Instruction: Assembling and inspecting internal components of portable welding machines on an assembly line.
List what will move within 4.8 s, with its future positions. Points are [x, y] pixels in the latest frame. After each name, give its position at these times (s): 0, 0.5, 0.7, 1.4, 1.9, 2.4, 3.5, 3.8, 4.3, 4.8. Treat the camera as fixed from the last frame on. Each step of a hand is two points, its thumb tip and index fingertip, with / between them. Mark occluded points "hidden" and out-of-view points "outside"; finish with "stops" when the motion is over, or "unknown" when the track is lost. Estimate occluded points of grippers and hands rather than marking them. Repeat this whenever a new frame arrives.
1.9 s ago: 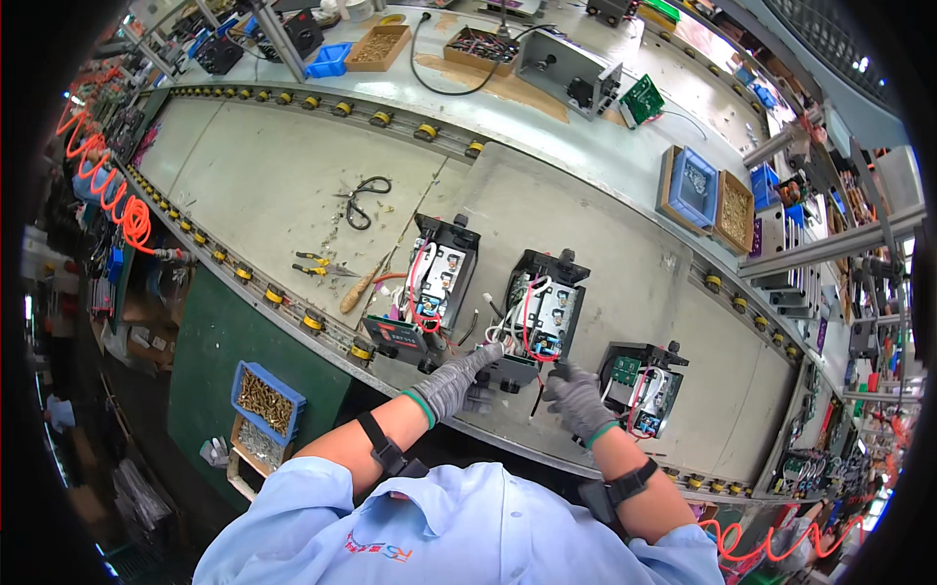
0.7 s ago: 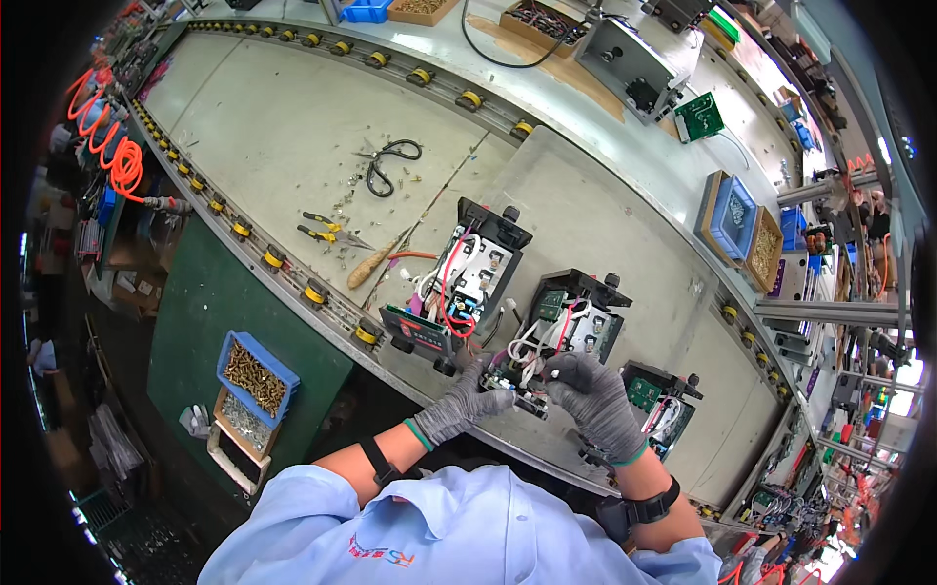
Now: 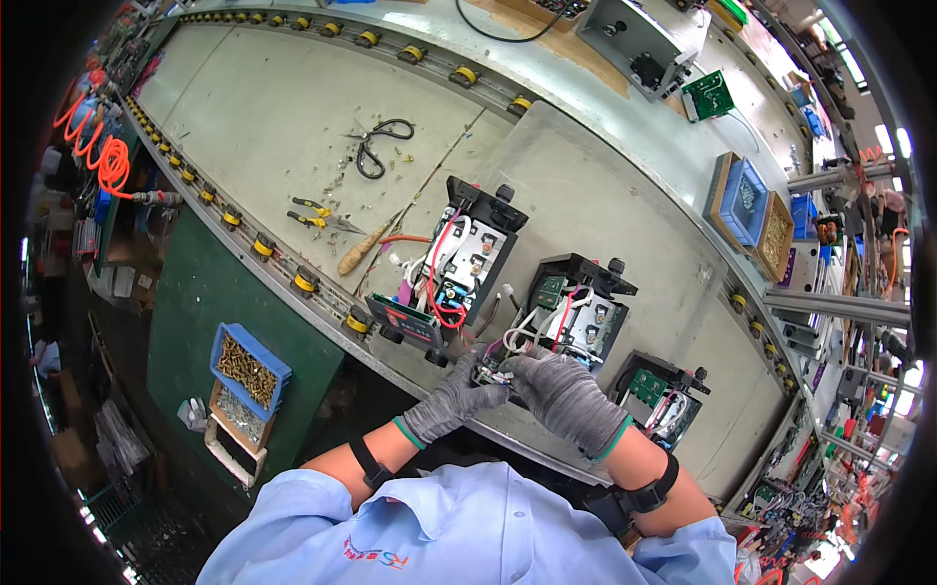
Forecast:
right hand: [516, 384]/[510, 369] [521, 375]/[510, 356] [525, 377]/[513, 353] [524, 395]/[525, 380] [577, 418]/[581, 398] [579, 353]/[587, 319] [515, 372]/[500, 353] [499, 363]/[489, 350] [507, 362]/[498, 351] [499, 362]/[492, 355]

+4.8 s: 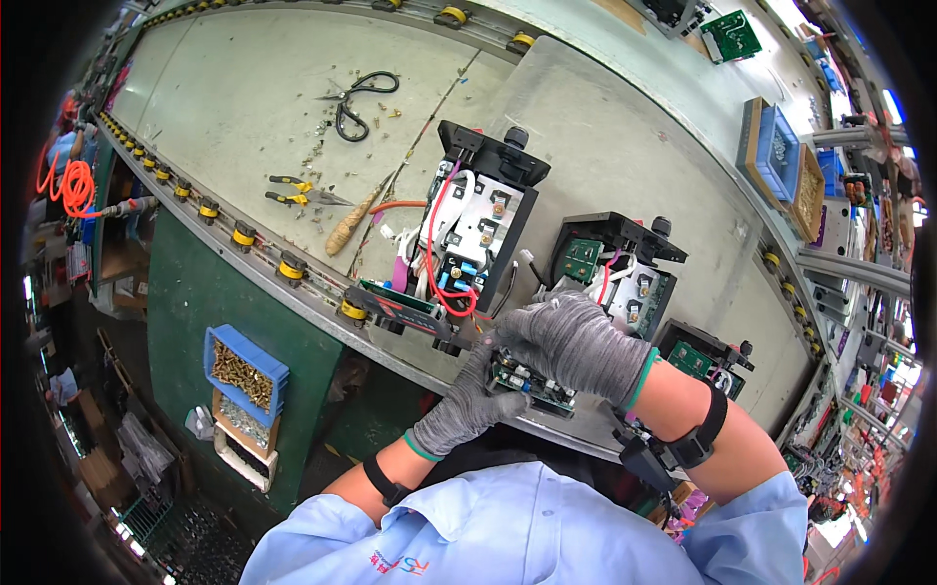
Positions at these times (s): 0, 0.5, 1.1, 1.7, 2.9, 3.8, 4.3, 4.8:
open black welding machine with loose control panel: [602, 292] [600, 292] [603, 282] [595, 297] [600, 293] [575, 320] [592, 305] [593, 305]
left hand: [527, 402]/[519, 330] [529, 404]/[517, 327] [529, 403]/[517, 326] [515, 409]/[496, 336] [523, 411]/[518, 344] [527, 404]/[520, 328] [523, 398]/[508, 331] [521, 402]/[516, 328]
right hand: [521, 347]/[512, 339] [516, 342]/[503, 333] [537, 304]/[526, 291] [515, 352]/[505, 345] [509, 357]/[489, 340] [608, 242]/[600, 221] [580, 405]/[584, 402] [604, 395]/[608, 388]

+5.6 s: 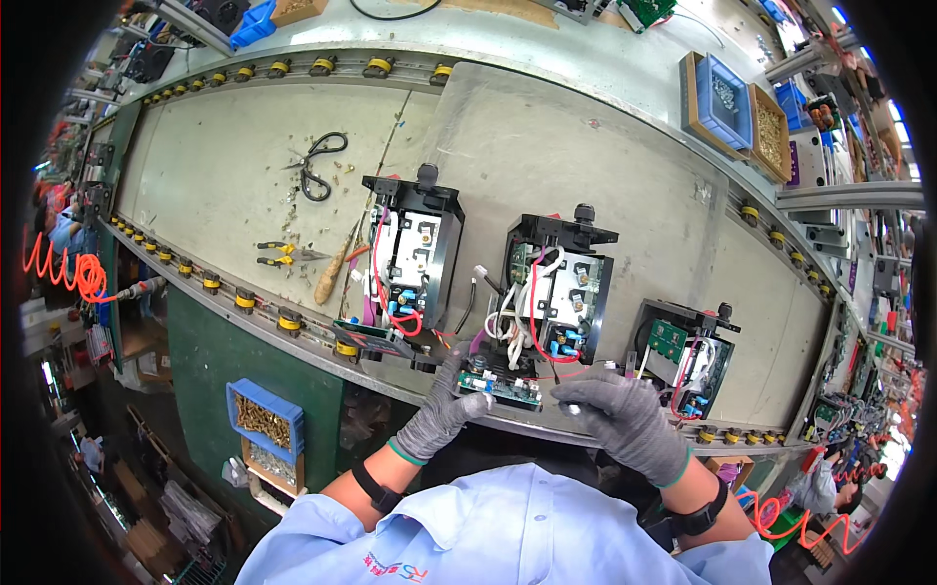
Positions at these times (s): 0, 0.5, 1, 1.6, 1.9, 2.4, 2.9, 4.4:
left hand: [488, 402]/[487, 336] [491, 402]/[486, 337] [498, 402]/[482, 333] [497, 403]/[480, 338] [496, 405]/[483, 337] [494, 405]/[477, 340] [494, 409]/[478, 341] [491, 424]/[476, 342]
right hand: [576, 413]/[559, 394] [545, 389]/[536, 376] [521, 368]/[518, 356] [510, 369]/[508, 360] [523, 361]/[519, 357] [514, 366]/[507, 346] [512, 364]/[508, 344] [520, 375]/[510, 362]

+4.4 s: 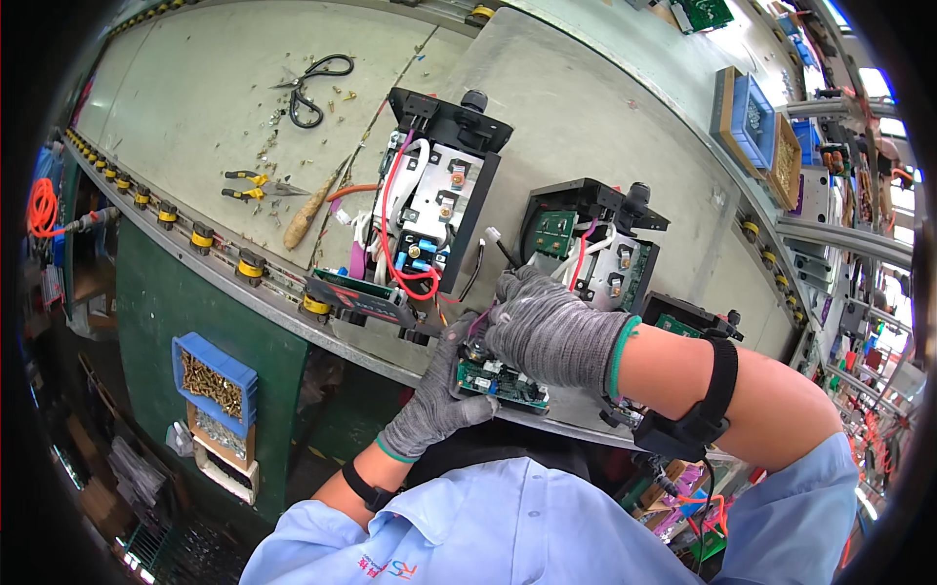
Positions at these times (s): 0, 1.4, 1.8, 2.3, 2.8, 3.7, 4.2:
open black welding machine with loose control panel: [578, 268] [563, 273] [568, 267] [568, 261] [555, 268] [557, 276] [559, 277]
left hand: [495, 412]/[477, 313] [486, 368]/[477, 314] [506, 350]/[489, 299] [506, 348]/[491, 295] [486, 357]/[480, 300] [484, 369]/[474, 309] [484, 368]/[475, 307]
right hand: [523, 357]/[512, 341] [536, 372]/[545, 354] [544, 326]/[557, 313] [564, 361]/[548, 361] [562, 367]/[545, 373] [537, 355]/[540, 361] [530, 408]/[551, 384]

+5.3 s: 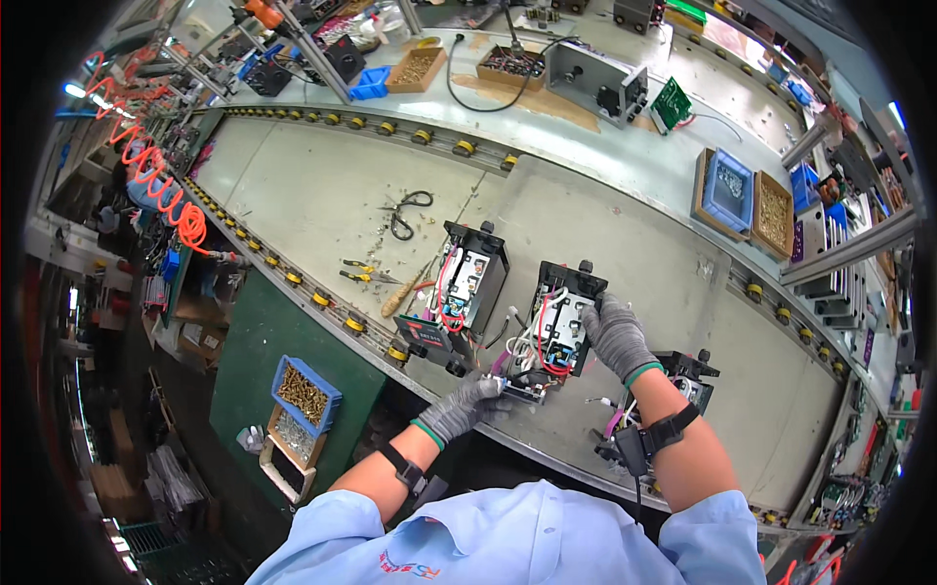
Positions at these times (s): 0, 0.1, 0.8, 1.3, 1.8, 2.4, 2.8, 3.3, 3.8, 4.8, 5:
open black welding machine with loose control panel: [556, 328] [556, 326] [596, 333] [605, 333] [598, 336] [607, 332] [601, 331] [598, 336] [602, 337] [554, 320] [547, 320]
left hand: [499, 382]/[512, 379] [500, 385]/[504, 374] [537, 400]/[534, 380] [555, 406]/[544, 379] [554, 404]/[550, 376] [558, 400]/[552, 377] [554, 396]/[552, 378] [557, 400]/[558, 381] [562, 401]/[561, 379] [506, 384]/[506, 381] [484, 384]/[475, 371]
right hand: [585, 308]/[600, 307] [585, 308]/[599, 305] [572, 361]/[572, 347] [544, 376]/[542, 369] [533, 401]/[532, 381] [637, 349]/[642, 337] [630, 306]/[636, 316] [642, 292]/[650, 290] [620, 273]/[623, 272] [635, 484]/[637, 479] [635, 457]/[639, 449]

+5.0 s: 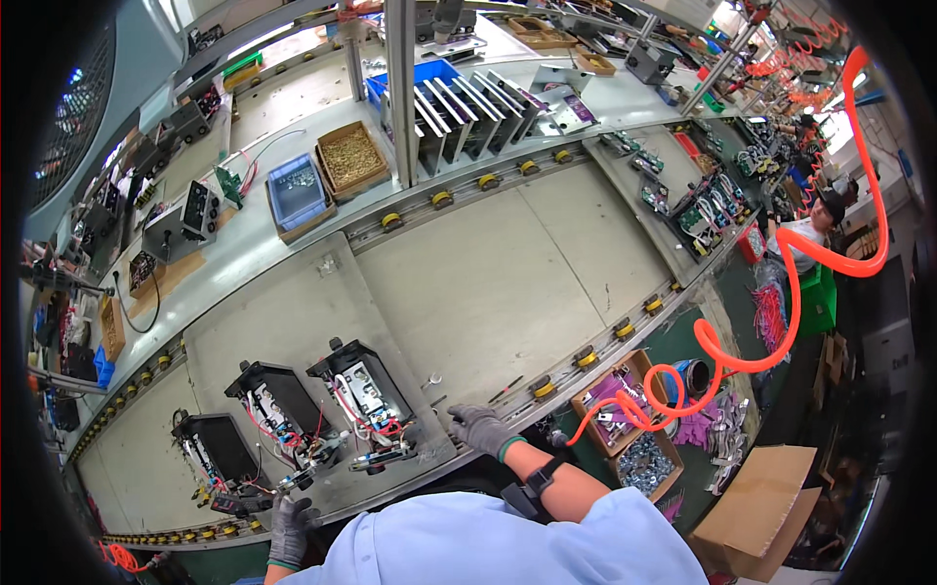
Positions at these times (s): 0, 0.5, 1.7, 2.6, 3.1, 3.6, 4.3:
open black welding machine with loose control panel: [284, 417] [284, 417] [171, 471] [219, 444] [282, 412] [296, 409] [296, 409]
large grey conveyor pallet: [293, 395] [294, 391] [190, 448] [233, 419] [293, 393] stops
open welding machine with red-trimmed front panel: [218, 459] [218, 459] [147, 491] [175, 479] [217, 459] [232, 454] [232, 454]
open black welding machine with green circuit board: [365, 401] [365, 401] [207, 472] [271, 446] [347, 415] [300, 457] [300, 457]
left hand: [283, 498]/[287, 492] [326, 525]/[315, 516] outside [290, 573]/[285, 565] [290, 556]/[287, 549] [296, 549]/[292, 543] [294, 552]/[295, 547]
right hand: [449, 426]/[451, 415] [432, 433]/[434, 420] [268, 492]/[276, 485] [346, 458]/[355, 447] [434, 412]/[445, 403] [431, 407]/[434, 395] [335, 444]/[333, 428]

